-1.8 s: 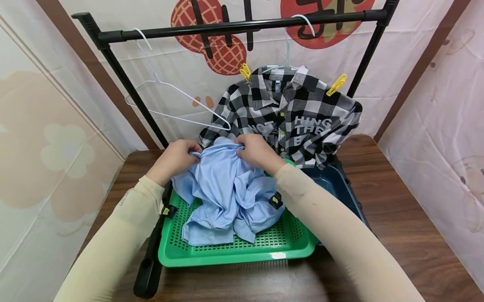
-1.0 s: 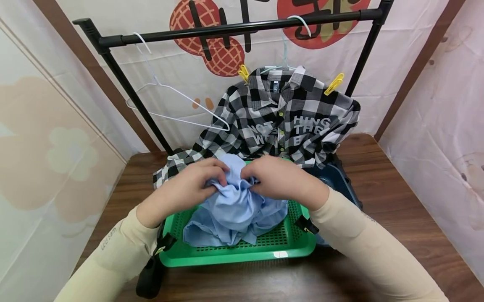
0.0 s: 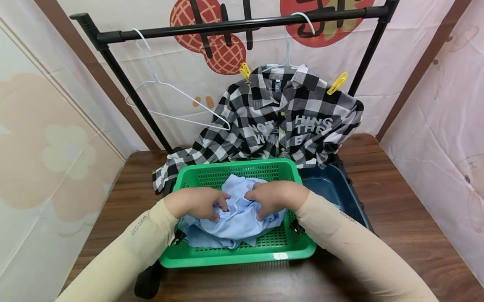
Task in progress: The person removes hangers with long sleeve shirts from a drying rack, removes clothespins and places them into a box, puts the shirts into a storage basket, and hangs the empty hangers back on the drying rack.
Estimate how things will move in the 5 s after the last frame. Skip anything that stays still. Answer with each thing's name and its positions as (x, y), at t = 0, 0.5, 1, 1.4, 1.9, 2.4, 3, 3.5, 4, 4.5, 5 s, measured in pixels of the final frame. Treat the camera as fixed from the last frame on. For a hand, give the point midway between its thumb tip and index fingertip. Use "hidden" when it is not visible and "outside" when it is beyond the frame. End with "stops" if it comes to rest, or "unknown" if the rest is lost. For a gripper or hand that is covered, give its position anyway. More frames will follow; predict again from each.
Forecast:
left hand: (212, 217) (213, 225) (212, 226) (214, 225) (214, 223) (211, 209) (205, 196) (175, 202) (158, 183) (147, 143) (129, 109)
right hand: (241, 209) (239, 212) (237, 211) (236, 211) (240, 212) (241, 201) (260, 193) (289, 195) (297, 190) (300, 188) (319, 167)

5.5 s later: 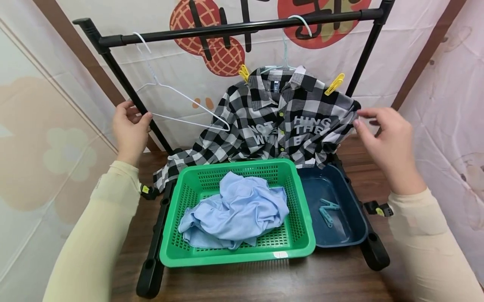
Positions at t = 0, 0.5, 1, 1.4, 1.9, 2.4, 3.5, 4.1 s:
black and white plaid shirt: (281, 121) (281, 121) (283, 120) (281, 121) (279, 119) (281, 121) (278, 132) (278, 139)
mint green hanger: (285, 65) (285, 65) (288, 65) (285, 65) (280, 61) (280, 62) (277, 78) (279, 95)
yellow clothespin: (334, 84) (334, 84) (336, 86) (334, 84) (331, 78) (332, 78) (325, 92) (330, 110)
yellow clothespin: (244, 73) (244, 73) (246, 72) (243, 75) (239, 74) (240, 75) (238, 90) (239, 107)
left hand: (134, 107) (136, 108) (137, 113) (140, 114) (142, 117) (147, 119) stops
right hand: (345, 117) (336, 97) (335, 98) (335, 95) (334, 88) (334, 87) (327, 102) (330, 120)

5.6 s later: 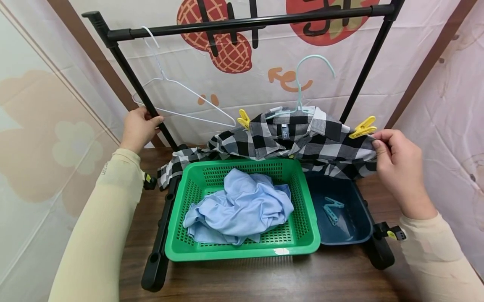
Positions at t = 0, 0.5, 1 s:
black and white plaid shirt: (287, 146) (287, 134) (288, 117)
mint green hanger: (299, 107) (299, 83) (305, 38)
yellow clothespin: (363, 128) (374, 106) (400, 70)
yellow clothespin: (244, 119) (235, 102) (220, 68)
right hand: (364, 138) (377, 115) (404, 86)

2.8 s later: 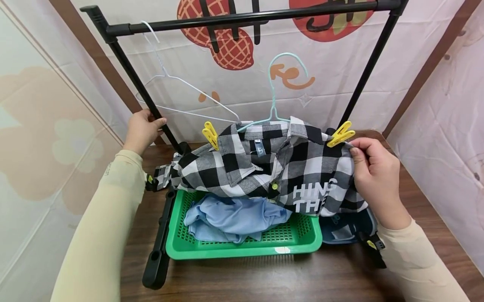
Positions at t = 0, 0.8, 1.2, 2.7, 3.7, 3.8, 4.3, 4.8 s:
black and white plaid shirt: (272, 172) (268, 179) stops
mint green hanger: (274, 115) (262, 130) (260, 132) (260, 131) (256, 136) stops
yellow clothespin: (341, 135) (326, 143) (324, 143) (325, 142) (323, 144) stops
yellow clothespin: (210, 135) (209, 150) (209, 151) (208, 151) (204, 160) (203, 161) (202, 162) (199, 163)
left hand: (156, 118) (155, 120) (156, 119) (176, 168) (177, 183) (178, 183) (180, 185) (176, 185)
right hand: (342, 146) (328, 152) (326, 152) (328, 151) (327, 153) (327, 152) (327, 154) (325, 156)

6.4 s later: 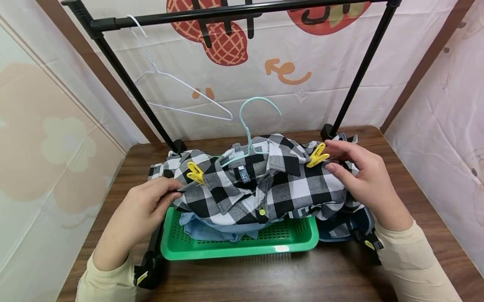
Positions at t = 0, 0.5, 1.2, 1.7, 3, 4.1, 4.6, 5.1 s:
black and white plaid shirt: (262, 185) (263, 186) (263, 186) (264, 186) (255, 173) (252, 164) stops
mint green hanger: (250, 148) (253, 151) (251, 149) (249, 149) (227, 130) (212, 116) stops
yellow clothespin: (318, 155) (319, 161) (326, 160) (328, 159) (349, 157) (359, 163) (327, 220) (327, 220)
yellow clothespin: (195, 174) (197, 176) (196, 175) (194, 175) (177, 159) (166, 151) stops
left hand: (173, 192) (173, 193) (173, 193) (172, 194) (155, 182) (148, 174) stops
right hand: (316, 156) (314, 160) (321, 159) (326, 157) (356, 153) (357, 163) (352, 168) (346, 168)

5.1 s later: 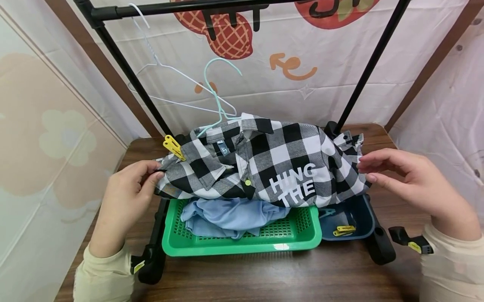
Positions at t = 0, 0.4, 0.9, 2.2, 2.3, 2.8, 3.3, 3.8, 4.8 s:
black and white plaid shirt: (257, 164) (255, 163) (251, 164) (241, 182) (240, 183) (236, 185) hidden hidden (233, 186)
mint green hanger: (222, 114) (226, 115) (231, 116) (238, 105) (238, 105) (239, 108) hidden hidden (243, 115)
yellow clothespin: (174, 148) (173, 147) (177, 146) (184, 149) (184, 149) (184, 150) (182, 150) stops
right hand: (354, 171) (339, 171) (301, 161) (188, 148) (181, 147) (173, 147) (176, 152) (174, 153) (168, 156)

